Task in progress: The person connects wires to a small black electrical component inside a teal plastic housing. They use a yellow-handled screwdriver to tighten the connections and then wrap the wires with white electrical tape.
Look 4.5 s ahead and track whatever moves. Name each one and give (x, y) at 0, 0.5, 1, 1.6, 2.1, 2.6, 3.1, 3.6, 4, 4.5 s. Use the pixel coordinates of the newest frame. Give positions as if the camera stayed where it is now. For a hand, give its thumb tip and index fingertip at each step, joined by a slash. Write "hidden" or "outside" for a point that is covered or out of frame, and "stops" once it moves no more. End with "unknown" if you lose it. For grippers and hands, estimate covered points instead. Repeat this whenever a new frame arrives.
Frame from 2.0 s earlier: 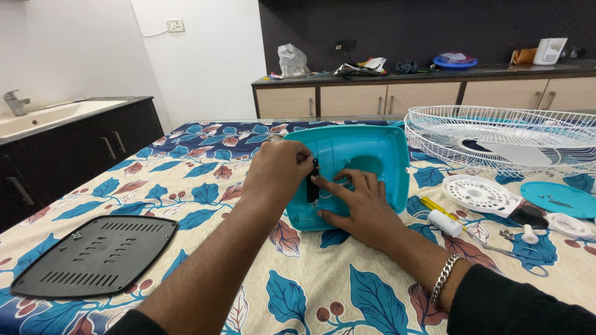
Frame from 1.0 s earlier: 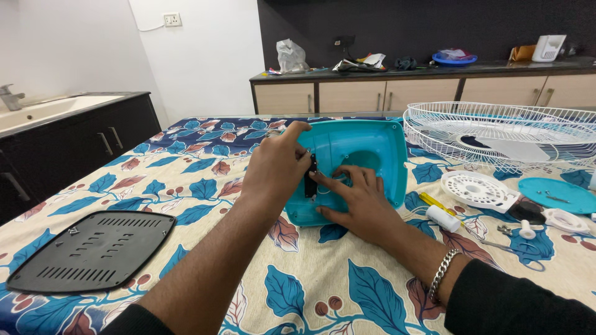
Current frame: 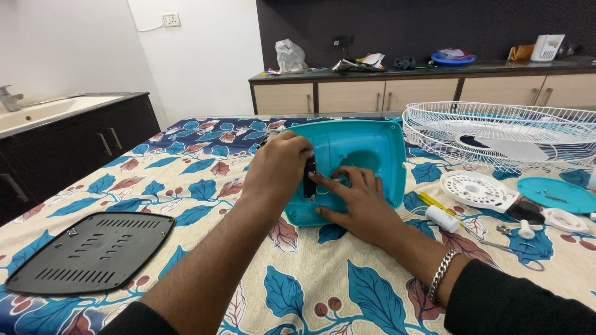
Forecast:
left hand: (306, 149)/(308, 150) (310, 157)/(308, 151) (306, 151)/(309, 139) (310, 156)/(312, 127) (306, 154)/(309, 127) (309, 150)/(299, 124) (306, 153)/(306, 127) (291, 156)/(260, 135) (309, 176)/(295, 162) (309, 178)/(296, 167)
right hand: (319, 215)/(313, 179) (319, 215)/(313, 179) (319, 214)/(313, 178) (318, 215)/(313, 178) (319, 215)/(313, 178) (318, 214)/(313, 178) (319, 217)/(312, 180) (373, 151)/(386, 141) (429, 193)/(439, 179) (417, 197)/(433, 188)

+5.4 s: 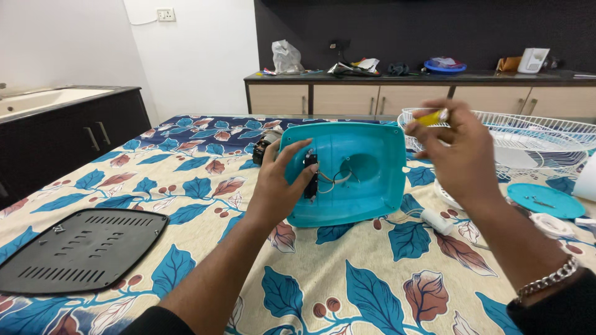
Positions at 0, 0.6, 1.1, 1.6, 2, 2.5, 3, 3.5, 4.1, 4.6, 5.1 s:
yellow-handled screwdriver: (429, 119) (341, 177) (336, 173) (325, 159) (323, 161) (321, 163) (319, 165) hidden hidden hidden hidden
left hand: (313, 166)/(305, 138) (314, 167)/(308, 146) (316, 169)/(310, 149) (315, 170)/(309, 149) (316, 173)/(305, 149) stops
right hand: (410, 127)/(418, 112) (329, 188)/(329, 168) (327, 178)/(330, 160) (322, 163)/(322, 138) (312, 178)/(300, 162) (315, 183)/(300, 160) (316, 188)/(296, 169) (315, 178)/(299, 160) (326, 176)/(308, 156) (322, 182)/(304, 164) (324, 186)/(304, 170)

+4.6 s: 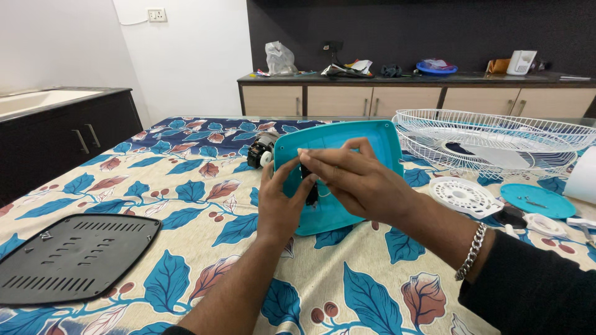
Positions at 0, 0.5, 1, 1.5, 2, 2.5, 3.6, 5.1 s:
yellow-handled screwdriver: hidden hidden (331, 177) hidden hidden hidden (318, 176) (341, 217)
left hand: (312, 180)/(302, 156) (312, 178)/(302, 154) (313, 179)/(305, 153) (313, 180)/(302, 158) (313, 181)/(304, 157) (312, 180)/(304, 156) (308, 181)/(305, 155) (169, 215)/(170, 202)
right hand: (322, 185)/(304, 167) (324, 189)/(303, 173) (333, 195)/(310, 177) (319, 189)/(301, 164) (321, 187)/(303, 171) (318, 183)/(307, 174) (312, 187)/(316, 170) (333, 230)/(333, 215)

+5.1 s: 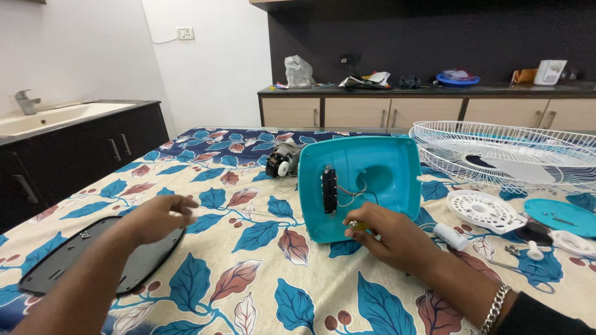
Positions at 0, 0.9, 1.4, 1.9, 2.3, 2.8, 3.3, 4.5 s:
yellow-handled screwdriver: (357, 225) (356, 230) (352, 239) (359, 237) (360, 240) (393, 215) (448, 180) (499, 251)
left hand: (194, 219)/(195, 207) (169, 249)/(172, 245) (172, 241)/(171, 243) (276, 245)/(272, 242) (321, 243)/(322, 234) (266, 231)/(264, 225) (271, 224)/(258, 211) (333, 217)/(326, 209)
right hand: (349, 237)/(350, 223) (349, 242)/(350, 229) (345, 249)/(346, 236) (344, 245)/(346, 238) (343, 249)/(343, 241) (366, 212)/(372, 213) (429, 170)/(428, 174) (426, 223)/(431, 211)

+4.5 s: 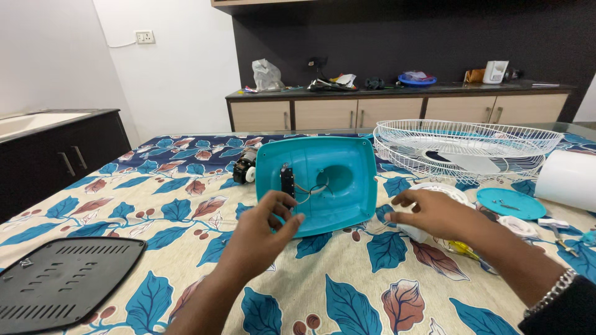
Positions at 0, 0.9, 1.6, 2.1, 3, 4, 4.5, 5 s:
white cylindrical capacitor with wires: (413, 231) (346, 245) (346, 257) (344, 261) (345, 265) (369, 268) stops
left hand: (299, 219)/(292, 210) (313, 213)/(315, 208) (315, 218)/(317, 211) (314, 219)/(316, 213) (316, 221)/(320, 215) (320, 223)/(326, 220) (325, 223)/(332, 220) (330, 217)/(334, 210)
right hand: (390, 217)/(395, 205) (329, 224)/(331, 227) (328, 220)/(325, 216) (325, 224)/(320, 224) (326, 221)/(318, 229) (333, 226)/(321, 233) (340, 220)/(349, 238) (342, 213)/(338, 228)

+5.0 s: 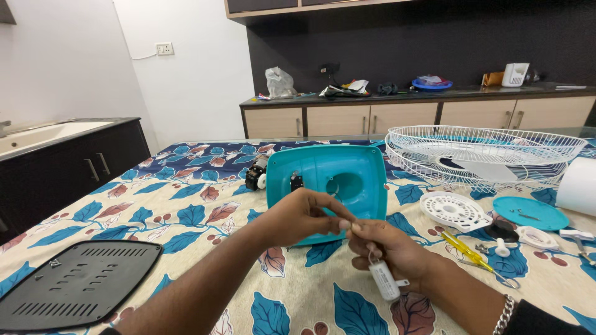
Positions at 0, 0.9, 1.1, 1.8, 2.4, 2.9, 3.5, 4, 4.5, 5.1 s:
white cylindrical capacitor with wires: (385, 280) (385, 268) (389, 279) hidden hidden hidden (390, 261) (388, 260) (394, 264) (400, 268)
left hand: (344, 227)/(349, 220) (335, 224)/(339, 223) (345, 222)/(348, 222) (341, 210)/(349, 224) (344, 229)/(344, 227) (341, 203)/(342, 221) (351, 225)/(347, 224) (331, 201)/(339, 228) (347, 229)/(351, 241) (335, 230)/(336, 223)
right hand: (357, 223)/(352, 238) (350, 226)/(344, 236) (363, 220)/(357, 237) (364, 228)/(359, 217) (360, 229)/(355, 237) (364, 225)/(360, 219) (361, 228)/(356, 228) (363, 227)/(358, 225) (361, 236)/(355, 231) (358, 225)/(350, 231)

